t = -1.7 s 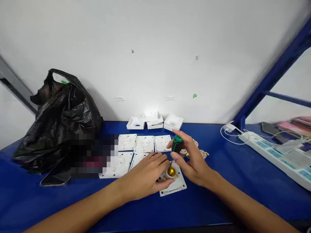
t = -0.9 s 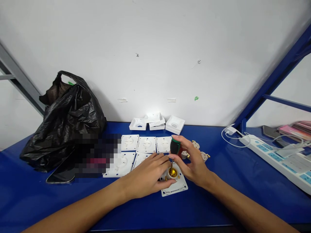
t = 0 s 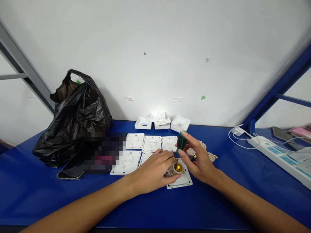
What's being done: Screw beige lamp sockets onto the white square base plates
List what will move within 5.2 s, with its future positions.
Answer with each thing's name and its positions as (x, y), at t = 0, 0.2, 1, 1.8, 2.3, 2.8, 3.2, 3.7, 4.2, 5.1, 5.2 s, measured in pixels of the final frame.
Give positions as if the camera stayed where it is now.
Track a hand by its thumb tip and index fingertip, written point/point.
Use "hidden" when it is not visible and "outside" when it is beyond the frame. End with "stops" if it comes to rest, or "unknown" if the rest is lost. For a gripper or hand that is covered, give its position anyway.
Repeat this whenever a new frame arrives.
green and black screwdriver: (181, 144) (185, 143) (186, 147) (185, 146) (183, 146) (187, 148) (188, 146) (207, 129) (212, 129) stops
beige lamp socket with brass insert: (177, 169) (178, 169) (177, 169) (177, 168) (177, 168) (177, 168) (177, 168) (177, 169) (178, 176) stops
white square base plate: (179, 177) (179, 177) (179, 177) (179, 177) (179, 176) (179, 176) (179, 176) (179, 176) (181, 184) stops
left hand: (181, 176)/(179, 167) (181, 176)/(180, 167) (181, 175)/(179, 168) (181, 175)/(178, 168) (179, 177)/(178, 167) (179, 177)/(180, 166) (179, 176)/(178, 167) (179, 178)/(179, 169) (177, 183)/(183, 173) (183, 185)/(181, 174) (184, 185)/(180, 175)
right hand: (178, 153)/(179, 134) (178, 151)/(186, 129) (179, 153)/(186, 134) (179, 152)/(187, 132) (178, 155)/(185, 134) (181, 152)/(185, 135) (182, 151)/(186, 133) (199, 131)/(206, 117) (204, 129)/(208, 116) (203, 130)/(205, 118) (204, 129)/(206, 118)

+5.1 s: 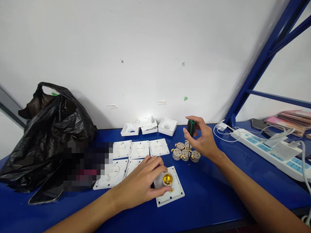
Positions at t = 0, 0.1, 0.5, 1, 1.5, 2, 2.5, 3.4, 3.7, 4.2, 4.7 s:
green and black screwdriver: (191, 129) (191, 130) (184, 137) (181, 139) (182, 138) (185, 134) (177, 143) (174, 158) (176, 156) (184, 145) (188, 140)
white square base plate: (169, 187) (169, 187) (169, 187) (168, 187) (169, 186) (169, 189) (171, 193) (170, 193) (170, 193) (169, 193) (168, 193)
left hand: (170, 188)/(168, 178) (171, 189)/(166, 178) (172, 188)/(165, 179) (168, 190)/(168, 179) (165, 187)/(170, 179) (169, 189)/(168, 180) (172, 194)/(166, 183) (172, 195)/(170, 179) (173, 194)/(167, 182) (173, 190)/(170, 178) (169, 176)/(168, 183)
right hand: (185, 131)/(185, 120) (185, 130)/(185, 119) (179, 138)/(176, 128) (177, 140)/(173, 131) (177, 140)/(173, 130) (178, 136)/(179, 125) (169, 144)/(175, 131) (166, 161)/(167, 148) (169, 158)/(173, 144) (174, 146)/(185, 133) (179, 138)/(191, 128)

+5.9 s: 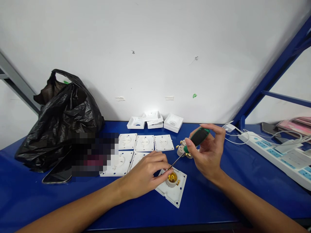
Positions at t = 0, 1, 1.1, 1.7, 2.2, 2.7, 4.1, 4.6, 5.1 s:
green and black screwdriver: (196, 139) (188, 144) (188, 144) (185, 148) (185, 148) (185, 149) (183, 152) stops
left hand: (172, 170)/(171, 178) (178, 192)/(175, 174) (178, 194)/(175, 174) (177, 192)/(175, 175) (177, 190)/(175, 175) stops
right hand: (185, 139)/(200, 128) (180, 145)/(189, 134) (179, 145)/(188, 134) (176, 150)/(182, 138) (176, 150)/(182, 138) (176, 150)/(183, 138) (175, 155)/(178, 142) (174, 156)/(177, 143) (173, 156)/(176, 143)

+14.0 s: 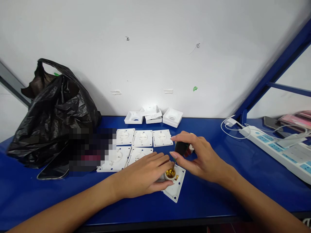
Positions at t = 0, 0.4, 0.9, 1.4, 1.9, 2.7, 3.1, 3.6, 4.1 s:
green and black screwdriver: (181, 150) (181, 150) (181, 150) (181, 150) (181, 150) (174, 150) (176, 151) (183, 154) (180, 159)
right hand: (173, 155)/(170, 143) (172, 155)/(169, 143) (172, 155)/(169, 143) (172, 154)/(170, 142) (172, 154)/(169, 143) (173, 155)/(166, 136) (171, 157)/(171, 139) (171, 157)/(179, 143) (172, 160)/(167, 149)

